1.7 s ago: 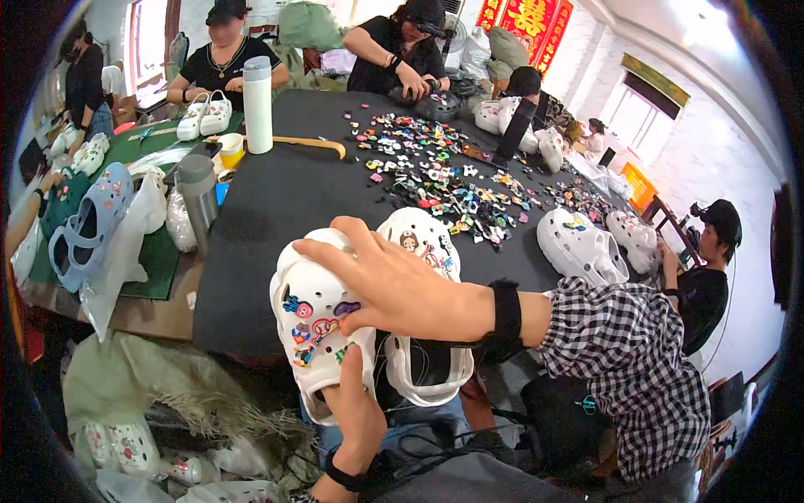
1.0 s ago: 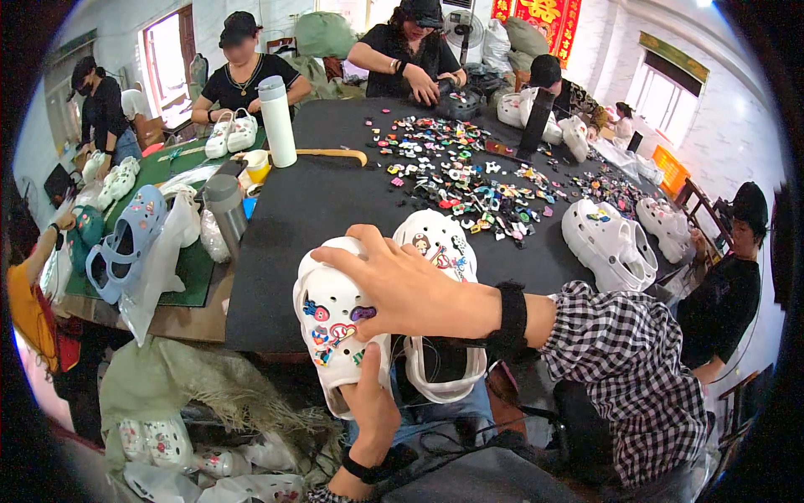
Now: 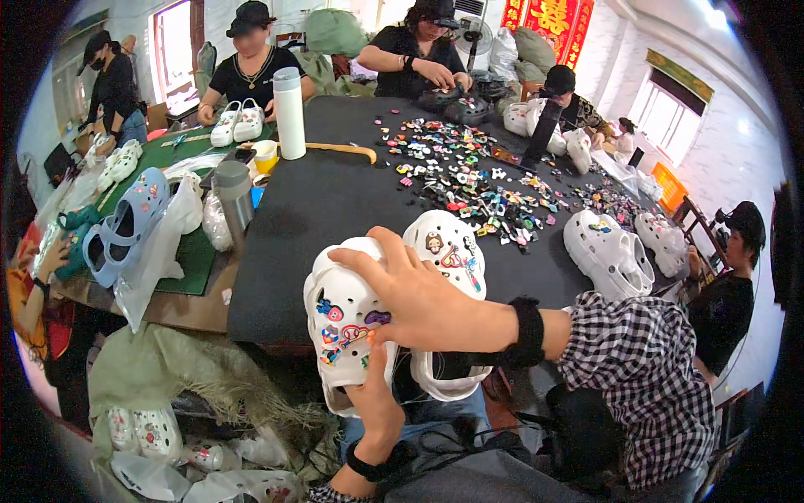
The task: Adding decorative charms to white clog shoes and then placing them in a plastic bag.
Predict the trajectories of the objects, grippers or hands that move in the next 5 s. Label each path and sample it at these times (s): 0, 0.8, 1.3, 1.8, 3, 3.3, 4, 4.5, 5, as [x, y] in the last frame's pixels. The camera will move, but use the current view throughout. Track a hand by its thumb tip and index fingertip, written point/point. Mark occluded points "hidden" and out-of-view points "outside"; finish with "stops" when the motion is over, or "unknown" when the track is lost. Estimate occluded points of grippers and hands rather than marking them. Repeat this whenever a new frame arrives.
white clog with purple controller and baseball charms: [350, 324] [343, 320] [351, 317] [348, 308] [368, 301] [359, 302] [354, 298] [354, 299] [361, 297]
left hand: [379, 346]/[362, 332] [366, 337]/[357, 321] [369, 333]/[362, 317] [371, 341]/[373, 322] [373, 369]/[373, 332] [327, 395]/[296, 358] [416, 388]/[311, 354] [418, 389]/[315, 357] [425, 385]/[322, 355]
right hand: [381, 330]/[341, 253] [367, 307]/[328, 243] [379, 303]/[350, 231] [440, 409]/[436, 371] [408, 389]/[394, 377] [405, 354]/[387, 338] [423, 345]/[418, 309] [426, 303]/[424, 296] [422, 360]/[415, 323]

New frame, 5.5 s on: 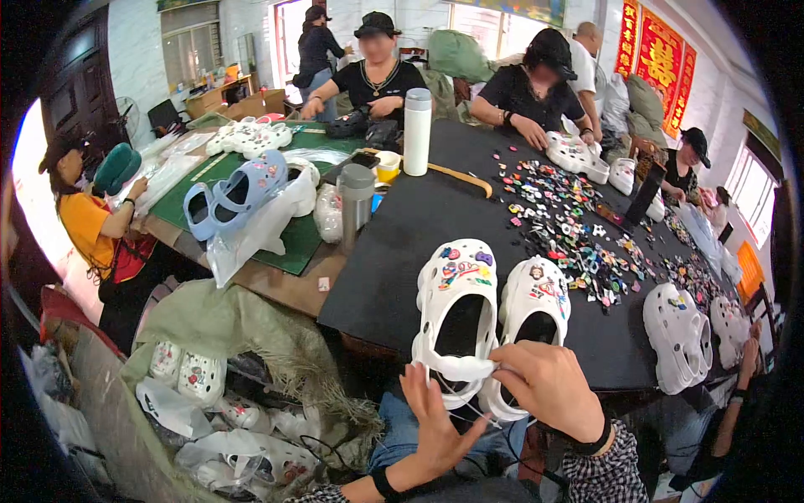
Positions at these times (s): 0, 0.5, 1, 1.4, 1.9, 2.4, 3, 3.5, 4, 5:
white clog with purple controller and baseball charms: [456, 317] [450, 321] [334, 297] [309, 310] [202, 263] [242, 265] [236, 248] [227, 219] [232, 209] [229, 210]
white clog with cartoon figure charms: [531, 327] [528, 324] [430, 283] [389, 294] [263, 237] [288, 247] [289, 240] [268, 211] [272, 195] [274, 202]
left hand: [490, 413]/[431, 372] [497, 416]/[448, 380] [433, 408]/[436, 395] [377, 402]/[362, 388] [257, 348]/[215, 341] [290, 316]/[255, 296] [269, 284]/[238, 251] [249, 238]/[222, 214] [246, 238]/[222, 214] [239, 264]/[230, 251]
right hand: [495, 378]/[498, 365] [488, 382]/[497, 358] [416, 373]/[415, 347] [364, 367]/[365, 332] [249, 319]/[237, 297] [283, 263]/[274, 258] [319, 280]/[269, 248] [275, 216]/[259, 209] [271, 221]/[264, 210] [645, 299]/[642, 291]

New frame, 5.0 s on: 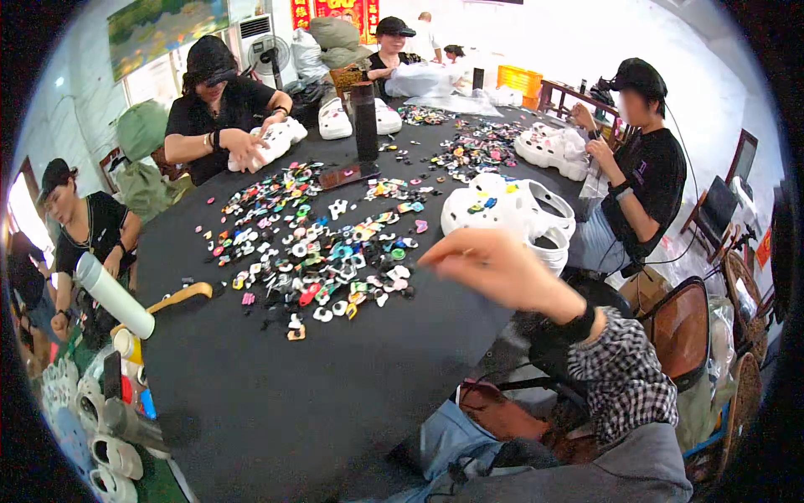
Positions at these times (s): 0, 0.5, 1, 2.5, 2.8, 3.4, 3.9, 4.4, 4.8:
pair of white clogs with blue and yellow charms: [509, 218] [510, 228] [517, 216] outside [68, 388] [70, 363] stops
left hand: outside [167, 498]/[155, 492] [173, 498]/[164, 493] outside/[216, 501] [189, 494]/[178, 489] [193, 494]/[179, 491] [186, 502]/[177, 492] outside outside
right hand: [448, 267]/[437, 258] [529, 212]/[538, 209] [538, 219]/[546, 214] outside/[122, 501] [64, 395]/[64, 388] unknown

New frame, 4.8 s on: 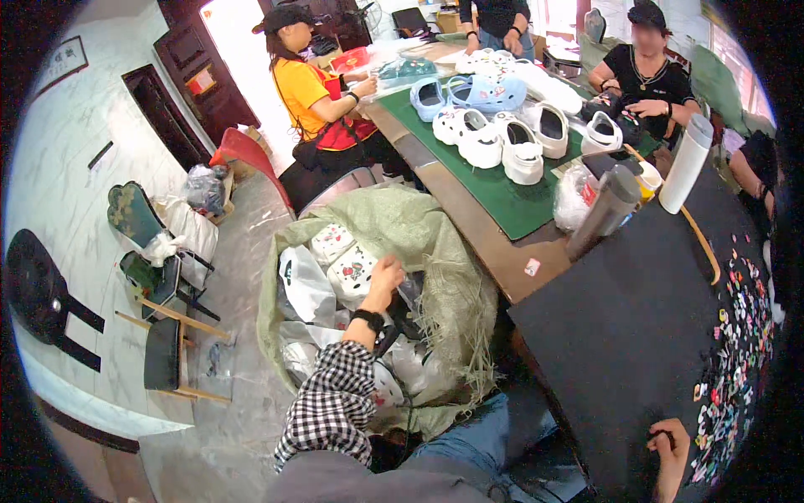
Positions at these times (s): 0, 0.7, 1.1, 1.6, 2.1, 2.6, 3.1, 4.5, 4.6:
clear plastic bag containing black clogs: [306, 287] [307, 290] [311, 279] [436, 224] [639, 402] [648, 385] [640, 404] [627, 405] [628, 405]
left hand: [396, 267]/[394, 253] [292, 291]/[277, 286] [300, 257]/[305, 266] [333, 281]/[273, 183] outside [564, 461]/[595, 438] outside [512, 457]/[513, 452] [511, 456]/[512, 451]
right hand: [663, 436]/[656, 432] [659, 438]/[653, 433] [653, 440]/[649, 437] [653, 446]/[648, 436] outside/[683, 482] [622, 490]/[658, 470] outside [650, 490]/[680, 473] [649, 491]/[676, 473]

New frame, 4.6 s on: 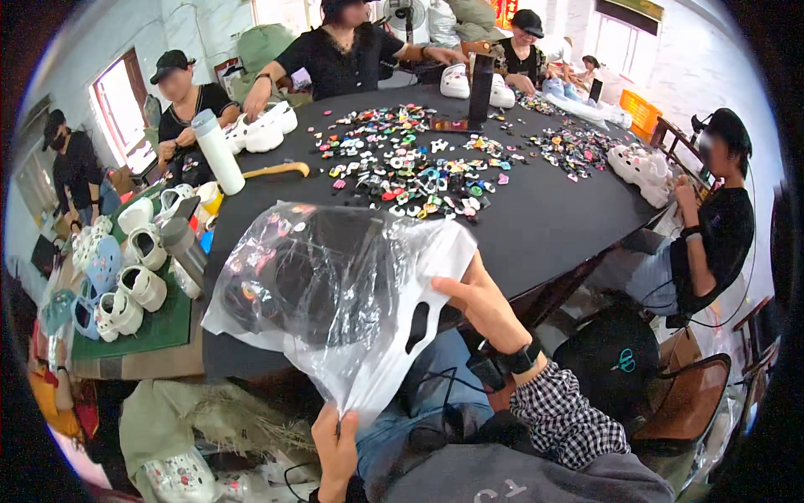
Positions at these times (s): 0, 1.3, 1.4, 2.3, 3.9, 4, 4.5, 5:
clear plastic bag containing black clogs: [342, 296] [353, 277] [353, 279] [354, 281] [335, 277] [336, 276] [332, 292] [339, 298]
left hand: [349, 414]/[349, 411] [391, 344]/[378, 342] [384, 344]/[375, 343] [400, 343]/[388, 333] [399, 341]/[393, 342] [402, 340]/[396, 341] [334, 365]/[337, 357] [357, 395]/[352, 397]
right hand: [435, 278]/[446, 241] [387, 330]/[378, 337] [384, 333]/[375, 335] [402, 344]/[402, 345] [417, 339]/[410, 325] [414, 338]/[411, 323] [425, 335]/[420, 323] [433, 329]/[427, 322]

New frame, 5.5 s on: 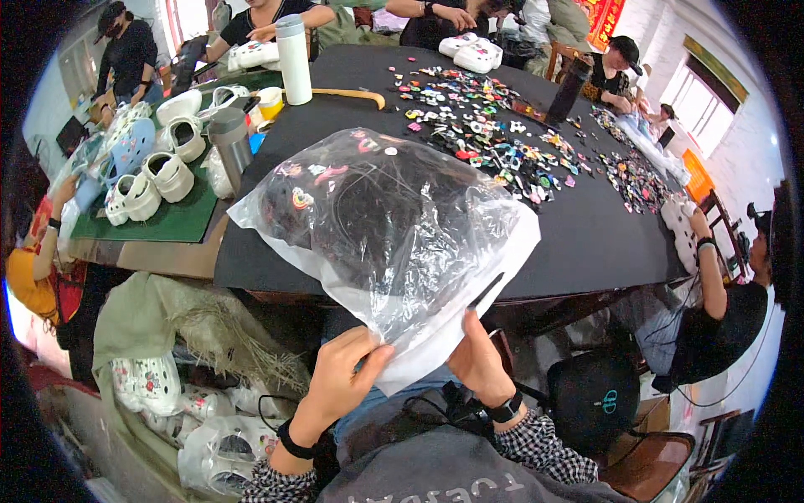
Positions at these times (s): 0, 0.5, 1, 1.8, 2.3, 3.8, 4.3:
left hand: [393, 350]/[381, 352] [384, 344]/[372, 351] [400, 350]/[388, 334] [399, 335]/[388, 334] [390, 340]/[386, 337] [402, 325]/[396, 329] [406, 329]/[400, 327]
right hand: [468, 311]/[441, 296] [410, 351]/[408, 325] [415, 348]/[418, 332] [416, 339]/[410, 324] [420, 338]/[416, 322] [416, 337]/[419, 305] [411, 330]/[414, 298]

